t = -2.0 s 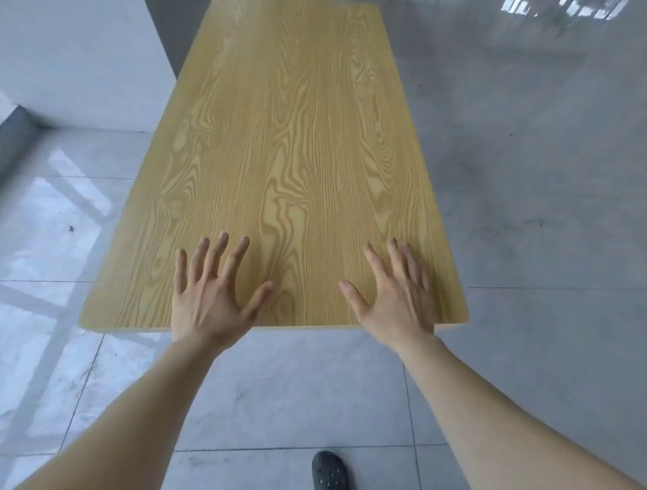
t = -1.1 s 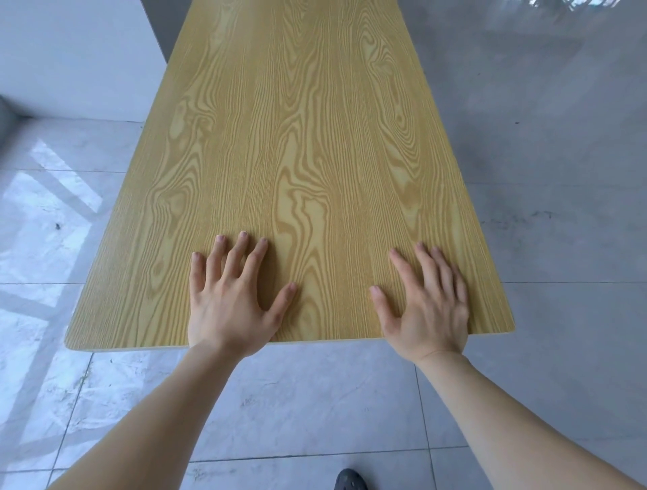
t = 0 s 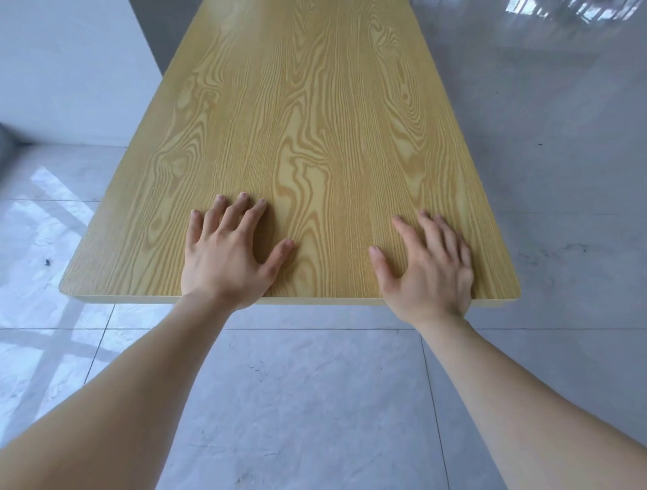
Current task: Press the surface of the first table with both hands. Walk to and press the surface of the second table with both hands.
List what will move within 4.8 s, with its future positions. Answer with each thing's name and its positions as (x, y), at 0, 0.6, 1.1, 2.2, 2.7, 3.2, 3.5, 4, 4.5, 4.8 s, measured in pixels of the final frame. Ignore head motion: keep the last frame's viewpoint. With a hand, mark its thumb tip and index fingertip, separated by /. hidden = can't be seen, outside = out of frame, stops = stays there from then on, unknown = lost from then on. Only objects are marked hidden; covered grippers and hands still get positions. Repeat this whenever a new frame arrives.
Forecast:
light wood-grain table with black base: (301, 106) (307, 103) (303, 49) (252, 111) (252, 111) hidden hidden hidden hidden hidden
left hand: (288, 239)/(259, 201) (285, 231)/(259, 196) (287, 230)/(258, 197) outside outside outside outside outside outside outside
right hand: (378, 246)/(400, 219) (373, 243)/(400, 216) (374, 239)/(400, 215) outside outside outside outside outside outside outside

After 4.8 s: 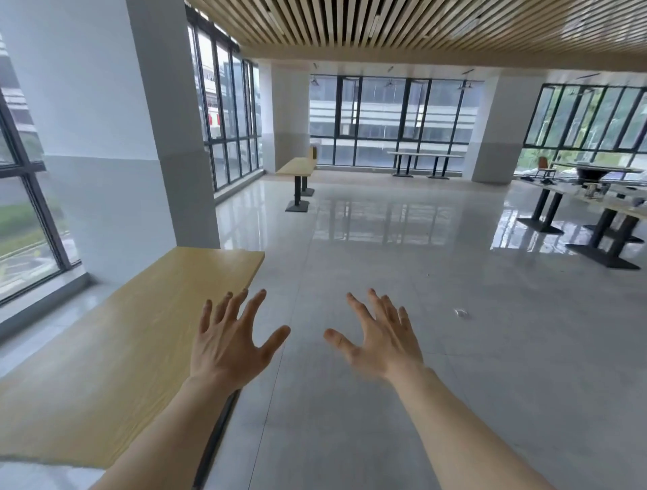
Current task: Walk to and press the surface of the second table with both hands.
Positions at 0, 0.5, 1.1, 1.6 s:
left hand: (286, 325)/(262, 286) (297, 230)/(282, 217) (308, 194)/(298, 189) (281, 182)/(271, 179)
right hand: (328, 328)/(350, 289) (322, 235)/(334, 222) (324, 195)/(331, 188) (294, 179)/(297, 174)

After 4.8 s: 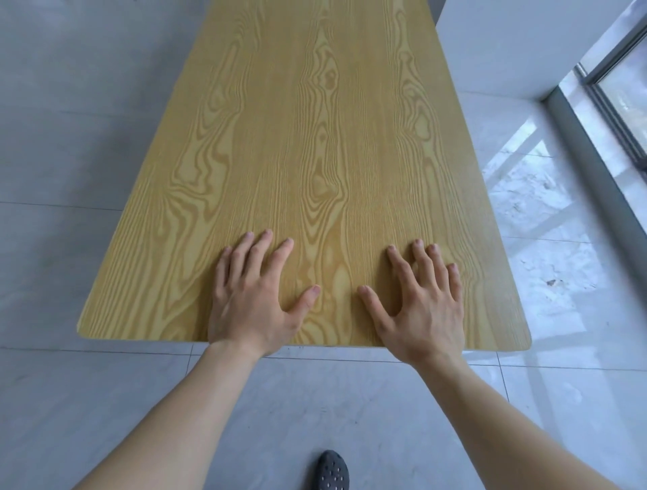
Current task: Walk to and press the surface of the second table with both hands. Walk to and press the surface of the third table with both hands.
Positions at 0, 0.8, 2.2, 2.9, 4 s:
light wood-grain table with black base: (315, 126) (318, 98) (333, 66) stops
left hand: (314, 283)/(287, 240) (314, 225)/(289, 190) (302, 167)/(278, 137) outside outside
right hand: (365, 284)/(395, 246) (359, 229)/(387, 200) (363, 168)/(397, 140) outside outside

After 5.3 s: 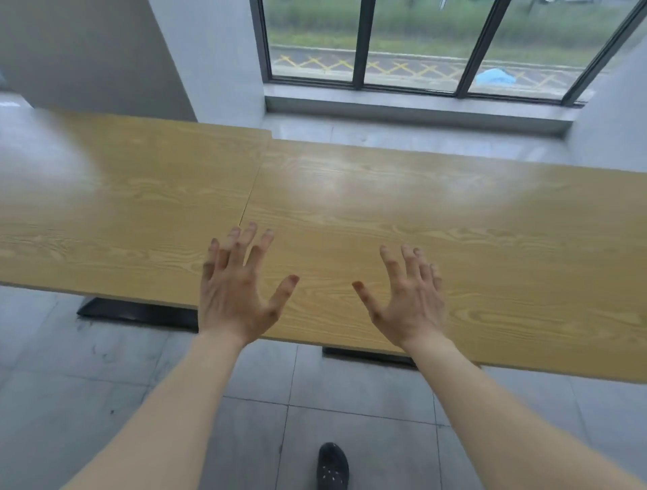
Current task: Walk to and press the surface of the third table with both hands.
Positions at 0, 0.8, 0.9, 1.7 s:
light wood-grain table with black base: (485, 248) (422, 236) (421, 235) (428, 231)
left hand: (294, 274)/(270, 231) (287, 299)/(279, 272) (288, 297)/(280, 271) (292, 282)/(285, 256)
right hand: (358, 279)/(385, 244) (334, 306)/(358, 284) (336, 304)/(358, 283) (337, 289)/(362, 272)

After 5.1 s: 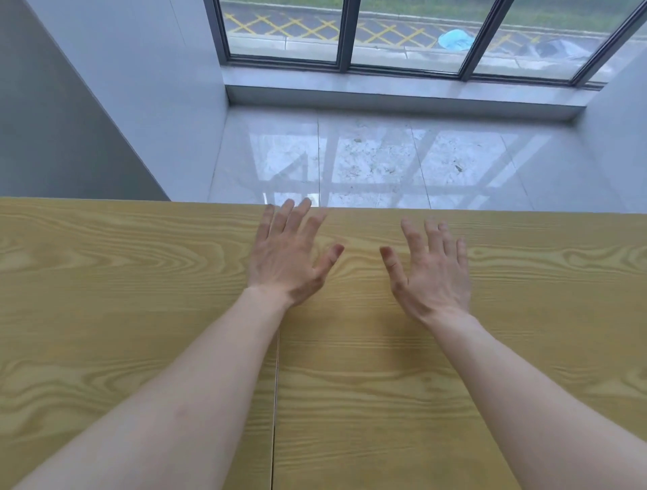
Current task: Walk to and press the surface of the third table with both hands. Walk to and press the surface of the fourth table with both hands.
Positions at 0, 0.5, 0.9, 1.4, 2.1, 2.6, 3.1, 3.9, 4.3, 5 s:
light wood-grain table with black base: (526, 359) (526, 359) (526, 359) (557, 377) (289, 353) stops
left hand: (339, 243)/(322, 210) outside/(346, 418) outside outside outside unknown
right hand: (386, 247)/(407, 220) outside/(447, 410) outside outside outside unknown

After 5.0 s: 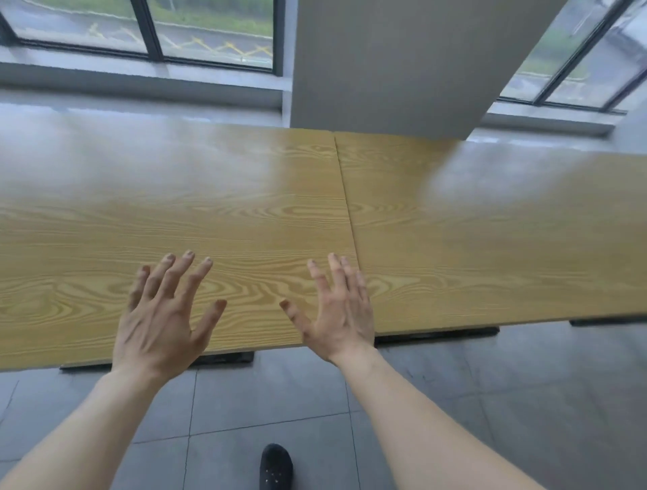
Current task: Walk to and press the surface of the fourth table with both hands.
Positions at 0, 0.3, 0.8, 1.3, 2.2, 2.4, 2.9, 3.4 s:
light wood-grain table with black base: (111, 217) (174, 216) (186, 206) (142, 224) (142, 224) (142, 224) (180, 193) (200, 141)
left hand: (221, 300)/(208, 262) (233, 303)/(222, 272) (234, 299)/(224, 271) (234, 298)/(222, 267) (222, 83)/(214, 76) (250, 94)/(240, 91) (278, 128)/(261, 135) (277, 125)/(266, 121)
right hand: (284, 297)/(313, 256) (283, 298)/(305, 269) (285, 294)/(305, 269) (290, 288)/(309, 263) (263, 88)/(284, 88) (273, 107)/(290, 101) (294, 126)/(303, 131) (293, 126)/(301, 123)

